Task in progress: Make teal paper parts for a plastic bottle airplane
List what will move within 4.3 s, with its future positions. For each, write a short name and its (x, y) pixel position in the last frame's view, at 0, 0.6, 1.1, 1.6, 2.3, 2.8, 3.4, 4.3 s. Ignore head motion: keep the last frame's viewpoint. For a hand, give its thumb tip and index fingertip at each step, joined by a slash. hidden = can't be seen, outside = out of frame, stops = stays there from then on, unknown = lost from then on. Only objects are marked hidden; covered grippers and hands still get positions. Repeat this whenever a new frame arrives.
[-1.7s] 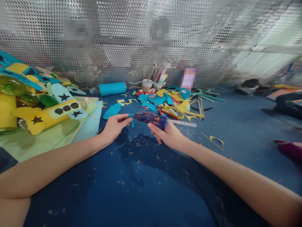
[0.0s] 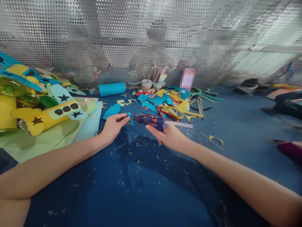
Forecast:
dark blue hot glue gun: (151, 120) (151, 122) (151, 124) (151, 123) (168, 115) (193, 118) (199, 125) (199, 125)
small rolled teal paper strip: (130, 117) (128, 116) (127, 116) (130, 118) (128, 115) (128, 115) (138, 123) (140, 126)
left hand: (131, 117)/(131, 115) (128, 115)/(127, 113) (127, 114)/(126, 112) (131, 117)/(130, 115) (128, 115)/(127, 113) (128, 115)/(127, 113) (138, 123)/(138, 121) (139, 125)/(138, 122)
right hand: (145, 125)/(155, 134) (145, 127)/(154, 137) (145, 128)/(155, 138) (145, 127)/(151, 135) (160, 119)/(165, 120) (193, 124)/(196, 120) (138, 137)/(139, 130) (141, 132)/(144, 132)

